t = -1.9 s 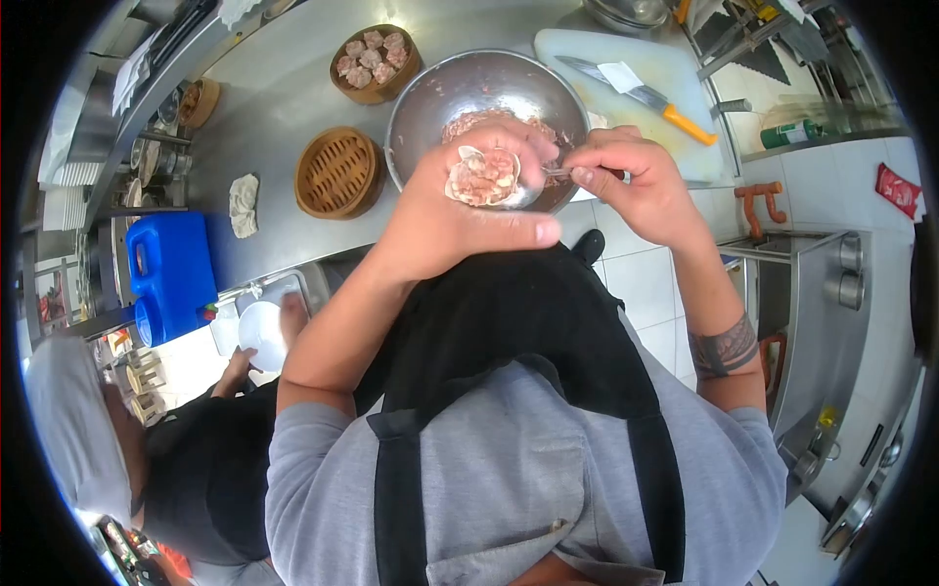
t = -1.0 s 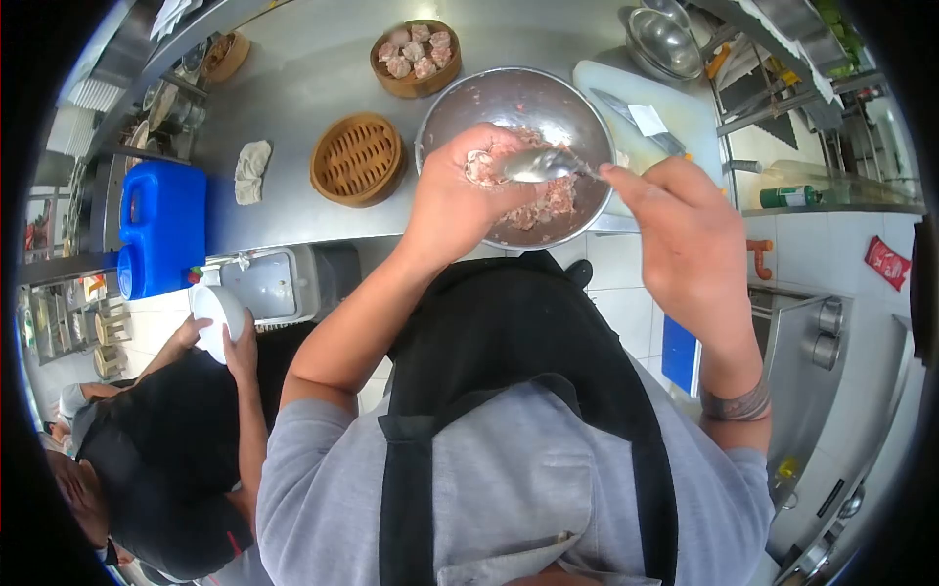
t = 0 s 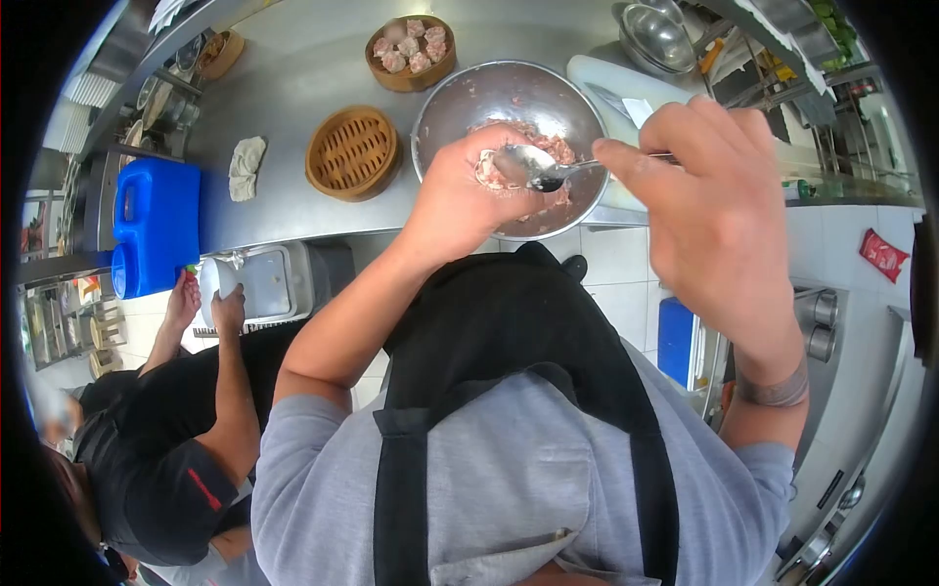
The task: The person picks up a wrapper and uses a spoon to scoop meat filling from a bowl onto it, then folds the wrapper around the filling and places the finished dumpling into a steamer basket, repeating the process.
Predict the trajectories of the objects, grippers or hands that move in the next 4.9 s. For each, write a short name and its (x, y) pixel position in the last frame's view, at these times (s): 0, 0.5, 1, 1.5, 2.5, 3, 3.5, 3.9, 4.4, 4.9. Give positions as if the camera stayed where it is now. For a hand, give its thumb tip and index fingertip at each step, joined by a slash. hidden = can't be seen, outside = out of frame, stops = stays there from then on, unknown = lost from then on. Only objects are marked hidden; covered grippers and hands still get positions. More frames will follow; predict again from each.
metal spoon: (555, 167) (566, 165) (563, 151) (560, 154) (609, 164) (582, 168) (575, 175) (589, 173) (589, 181) (579, 194)
open-topped meat dumpling: (494, 168) (501, 161) (499, 159) (496, 162) (511, 168) (492, 93) (540, 141) (541, 145) (537, 148) (549, 161)
left hand: (551, 204)/(554, 161) (561, 191)/(547, 156) (563, 182)/(549, 150) (563, 184)/(548, 151) (565, 203)/(552, 156) (529, 93)/(539, 110) (593, 205)/(602, 172) (602, 219)/(580, 174) (592, 241)/(596, 190) (590, 251)/(602, 181)
right hand: (671, 189)/(622, 154) (674, 184)/(635, 159) (662, 173)/(627, 148) (663, 176)/(627, 150) (718, 191)/(687, 159) (647, 193)/(634, 178) (611, 190)/(602, 176) (608, 192)/(598, 179) (609, 200)/(600, 190) (610, 205)/(601, 193)

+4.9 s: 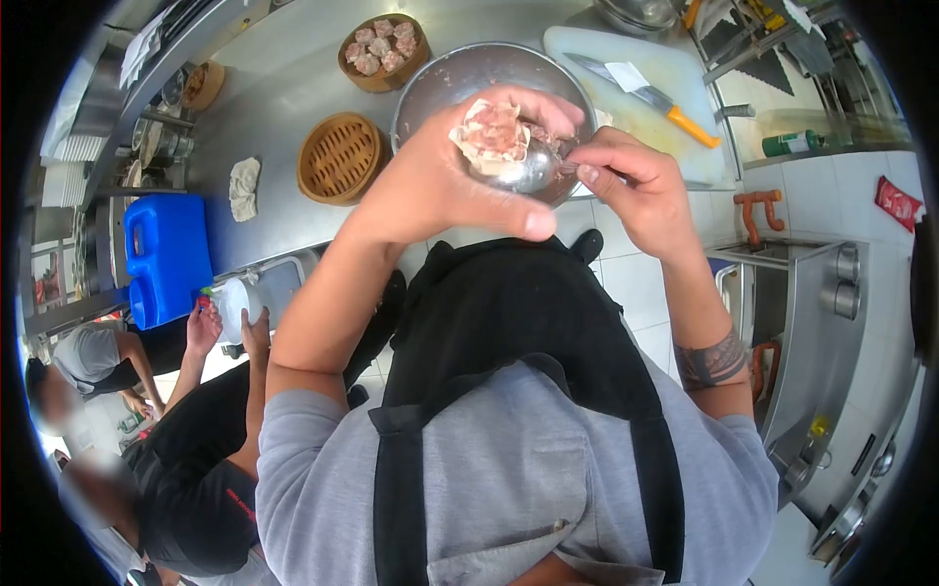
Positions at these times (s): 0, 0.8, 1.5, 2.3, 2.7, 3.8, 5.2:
metal spoon: (546, 166) (490, 150) (535, 167) (695, 138) (620, 102) (639, 112) (621, 112)
open-topped meat dumpling: (491, 136) (365, 123) (338, 133) stops
left hand: (546, 224)/(556, 147) (394, 152)/(398, 115) (340, 130)/(334, 125) (327, 103)/(309, 94) (334, 139)/(325, 134) (314, 171)/(290, 160) (331, 174)/(317, 161)
right hand: (581, 172)/(569, 161) (539, 151)/(525, 140) (566, 176)/(559, 168) (662, 149)/(663, 167) (609, 128)/(612, 124) (614, 140)/(623, 139) (604, 143)/(618, 146)

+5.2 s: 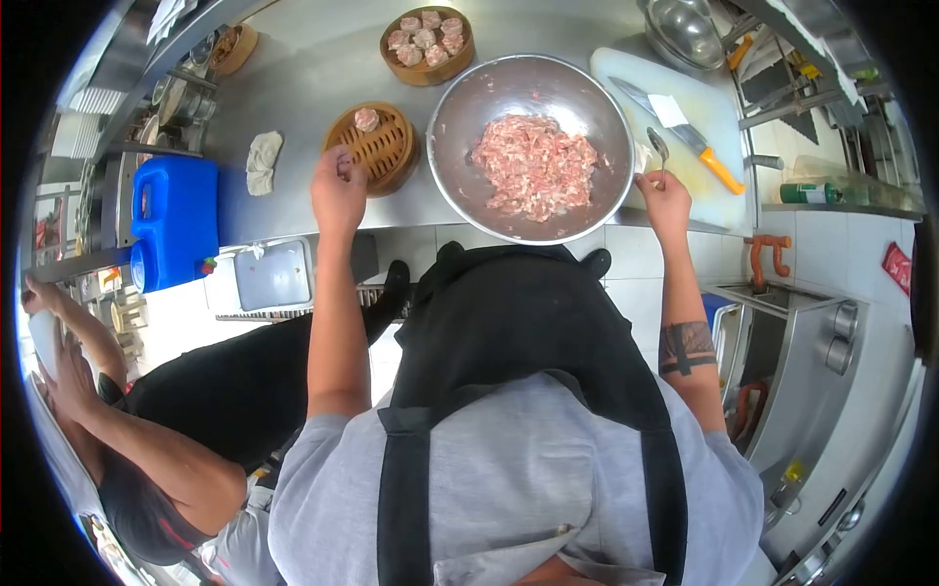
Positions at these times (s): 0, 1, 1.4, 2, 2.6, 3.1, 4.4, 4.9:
metal spoon: (659, 149) (674, 150) (696, 159) (551, 149) (483, 185) (541, 182) (546, 158) (551, 182)
open-topped meat dumpling: (367, 119) (365, 120) (347, 129) (432, 147) (446, 168) (486, 204) (501, 167) (502, 173)
left hand: (359, 166)/(346, 150) (383, 119)/(362, 117) (364, 123)/(360, 113) (485, 143)/(458, 133) (488, 161)/(470, 150) (527, 238)/(515, 216) (539, 182)/(530, 153) (543, 183)/(538, 150)
right hand: (637, 177)/(650, 182) (650, 173)/(654, 178) (672, 183)/(666, 184) (591, 179)/(582, 159) (565, 227)/(538, 200) (607, 183)/(586, 171) (628, 189)/(608, 176) (639, 204)/(624, 189)

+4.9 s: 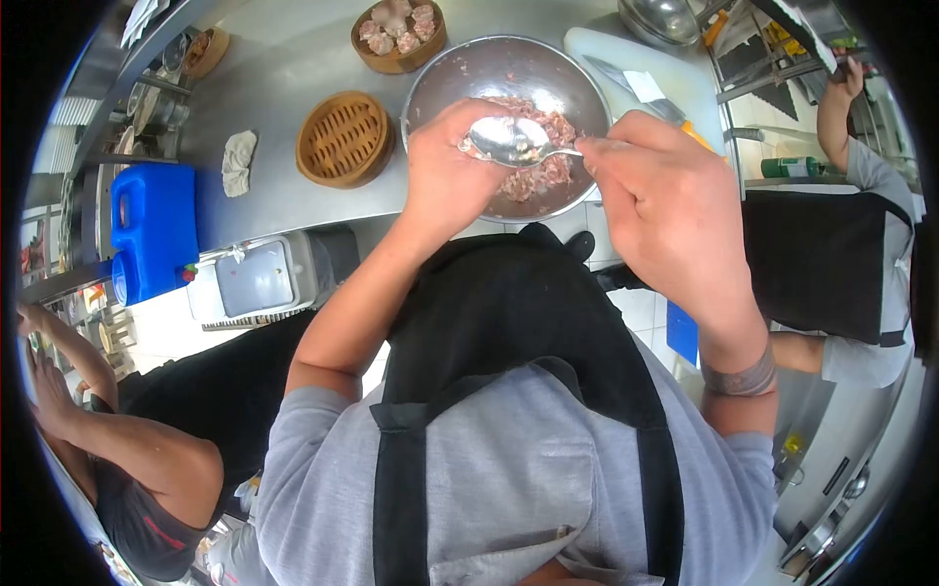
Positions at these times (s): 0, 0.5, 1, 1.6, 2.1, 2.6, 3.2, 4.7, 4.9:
metal spoon: (528, 144) (523, 155) (534, 151) (561, 128) (509, 110) (538, 119) (502, 134) (608, 173) (646, 164)
open-topped meat dumpling: (478, 145) (472, 147) (470, 140) (476, 142) (484, 151) (463, 148) (431, 106) (342, 112) (337, 113)
left hand: (520, 152)/(514, 120) (518, 154)/(512, 133) (522, 151)/(510, 130) (531, 167)/(518, 139) (542, 174)/(530, 141) (528, 178)/(508, 159) (497, 111)/(489, 114) (342, 109)/(333, 97) (345, 109)/(318, 106)
right hand: (622, 161)/(605, 146) (618, 172)/(605, 157) (630, 166)/(609, 149) (647, 152)/(633, 130) (603, 120)/(584, 102) (620, 125)/(608, 112) (561, 147)/(548, 134) (633, 197)/(635, 192) (654, 196)/(657, 196)

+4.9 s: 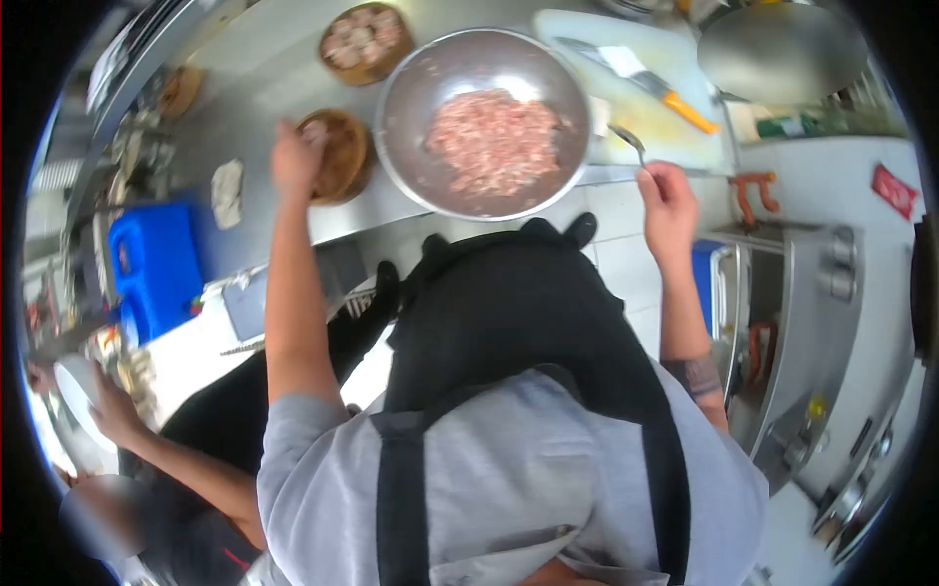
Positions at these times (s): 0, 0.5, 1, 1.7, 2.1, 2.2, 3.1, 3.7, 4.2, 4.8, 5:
metal spoon: (631, 142) (606, 102) (607, 100) (593, 81) (590, 79) (589, 78) (601, 66) (557, 54) (557, 56) (567, 79) (634, 75)
square white dumpling wrapper: hidden hidden hidden hidden hidden hidden (515, 129) (529, 132) (515, 132) (531, 145) (493, 133)
square white dumpling wrapper: hidden hidden hidden hidden hidden hidden hidden hidden hidden (544, 137) (593, 134)
left hand: (321, 127)/(294, 128) (372, 125)/(352, 109) (386, 152)/(372, 138) (634, 172)/(630, 156) (628, 167)/(620, 153) (627, 164)/(619, 150) (488, 122)/(534, 105) (507, 120)/(546, 108) (477, 112)/(528, 102) (512, 142)/(530, 149) (464, 125)/(496, 107)
right hand: (643, 175)/(646, 175) (602, 129)/(609, 123) (596, 130)/(599, 114) (605, 111)/(605, 101) (605, 98)/(606, 98) (605, 99)/(606, 98) (575, 118)/(574, 103) (547, 114)/(544, 115) (543, 122)/(542, 121) (552, 136)/(559, 141) (618, 128)/(624, 133)

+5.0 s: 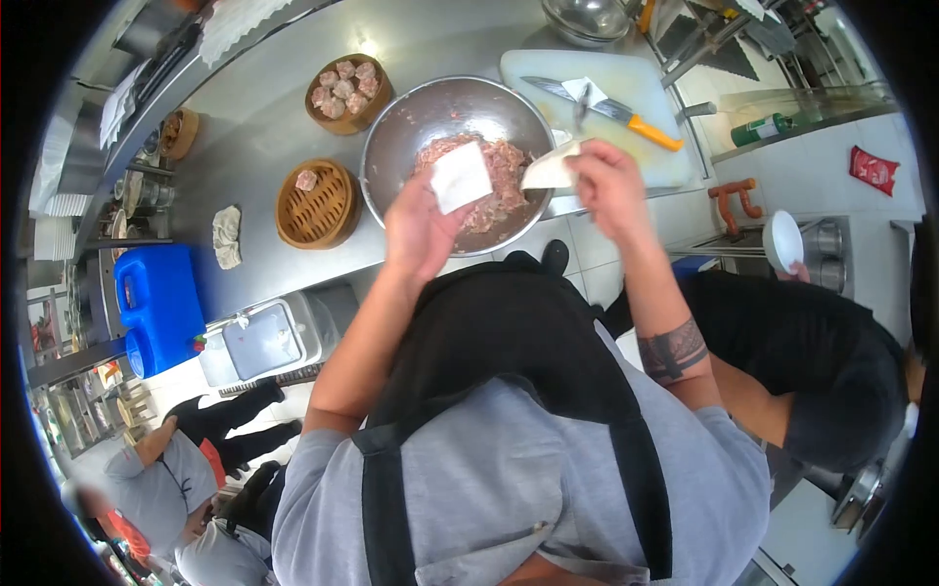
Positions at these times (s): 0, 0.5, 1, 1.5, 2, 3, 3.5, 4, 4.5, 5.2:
metal spoon: (581, 108) (603, 114) (590, 118) (608, 123) (602, 120) (470, 114) (420, 128) (460, 159) (441, 204) (439, 214)
square white dumpling wrapper: (459, 177) (431, 200) (432, 207) (447, 202) (400, 192) (436, 188) (413, 198) (368, 185) (378, 196) (378, 197)
square white dumpling wrapper: (550, 168) (566, 148) stops
left hand: (433, 172)/(461, 153) (388, 185)/(426, 173) (394, 190)/(428, 180) (412, 182)/(446, 177) (374, 177)/(397, 166) (435, 229)/(443, 172) (447, 203)/(436, 173) (388, 191)/(382, 170) (396, 197)/(386, 182) (398, 196)/(385, 181)
right hand: (570, 160)/(576, 164) (587, 138)/(592, 136) (582, 146)/(586, 153) (594, 147)/(602, 152) (586, 148)/(598, 137) (462, 170)/(464, 166) (432, 185)/(437, 180) (495, 172)/(491, 167) (462, 228)/(468, 227) (476, 218)/(476, 214)

